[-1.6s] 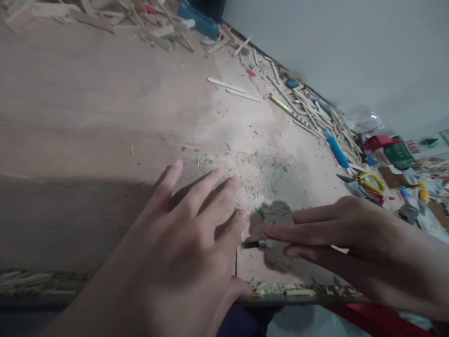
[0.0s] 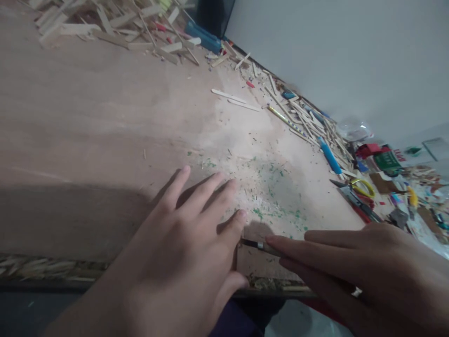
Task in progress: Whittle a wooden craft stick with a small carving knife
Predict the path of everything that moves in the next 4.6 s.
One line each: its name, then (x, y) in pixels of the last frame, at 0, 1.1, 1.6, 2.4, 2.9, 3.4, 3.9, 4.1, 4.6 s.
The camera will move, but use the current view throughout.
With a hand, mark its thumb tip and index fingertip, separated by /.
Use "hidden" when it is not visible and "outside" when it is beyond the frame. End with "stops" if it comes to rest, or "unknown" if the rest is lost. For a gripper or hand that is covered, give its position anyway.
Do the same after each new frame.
small carving knife with pale handle: (270, 249) (273, 246) (266, 244) (264, 240) (267, 244) (271, 248) (269, 248) (265, 247) (262, 246)
left hand: (253, 261)/(249, 215) (253, 264)/(250, 219) (252, 253)/(243, 219) (248, 257)/(249, 218) (244, 252)/(251, 220) (249, 257)/(247, 221) (247, 253)/(245, 219) (253, 258)/(247, 219) (251, 256)/(245, 219)
right hand: (274, 289)/(235, 252) (296, 261)/(253, 256) (297, 254)/(257, 243) (281, 251)/(254, 236) unknown

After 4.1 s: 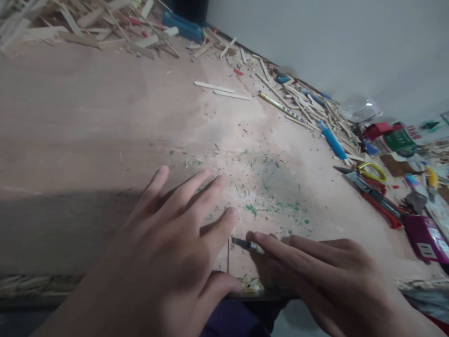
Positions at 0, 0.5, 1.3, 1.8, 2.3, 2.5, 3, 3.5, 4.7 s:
small carving knife with pale handle: (257, 248) (255, 246) (264, 246) (266, 247) (262, 241) stops
wooden craft stick: (232, 252) (231, 253) (235, 243) (234, 241) (227, 241) (228, 243) (227, 243) (224, 241) (225, 240)
left hand: (241, 262)/(237, 219) (241, 259)/(236, 219) (216, 239)/(234, 236) (216, 247)/(216, 270) (235, 300)/(226, 259) (224, 288)/(217, 274) (215, 289)/(217, 283) (222, 288)/(217, 277) (218, 288)/(217, 282)
right hand: (280, 262)/(251, 240) (278, 260)/(248, 241) (278, 255)/(251, 233) (281, 258)/(256, 233) (280, 251)/(254, 232) (276, 250)/(253, 232) (273, 246)/(247, 233) (270, 248)/(246, 232) (268, 244)/(244, 231)

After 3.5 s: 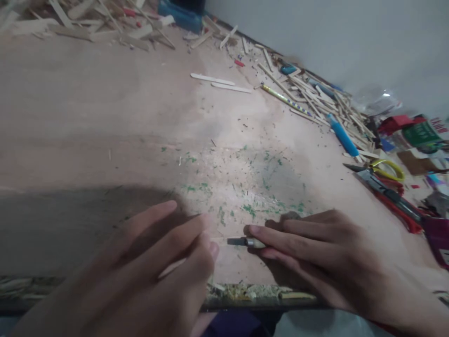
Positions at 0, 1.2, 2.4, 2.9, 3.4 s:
small carving knife with pale handle: (257, 243) (259, 244) (269, 239) (287, 251) (273, 264)
wooden craft stick: (219, 243) (220, 242) hidden hidden (236, 252)
right hand: (268, 252)/(242, 234) (267, 249)/(240, 234) (279, 249)/(258, 228) (314, 264)/(279, 241) (301, 288)/(267, 258)

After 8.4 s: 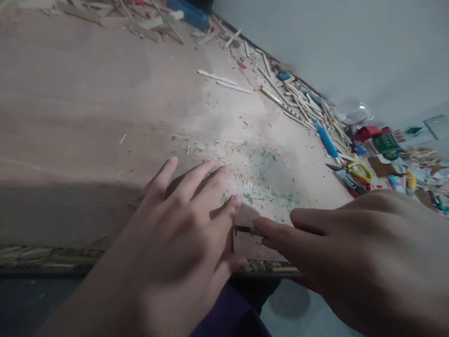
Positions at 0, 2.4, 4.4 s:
small carving knife with pale handle: (254, 231) (262, 235) (259, 236)
left hand: (236, 230)/(236, 208) (241, 241)/(240, 205) (233, 230)/(240, 203)
right hand: (299, 238)/(259, 235) (295, 237)/(253, 221) (293, 237)/(257, 238)

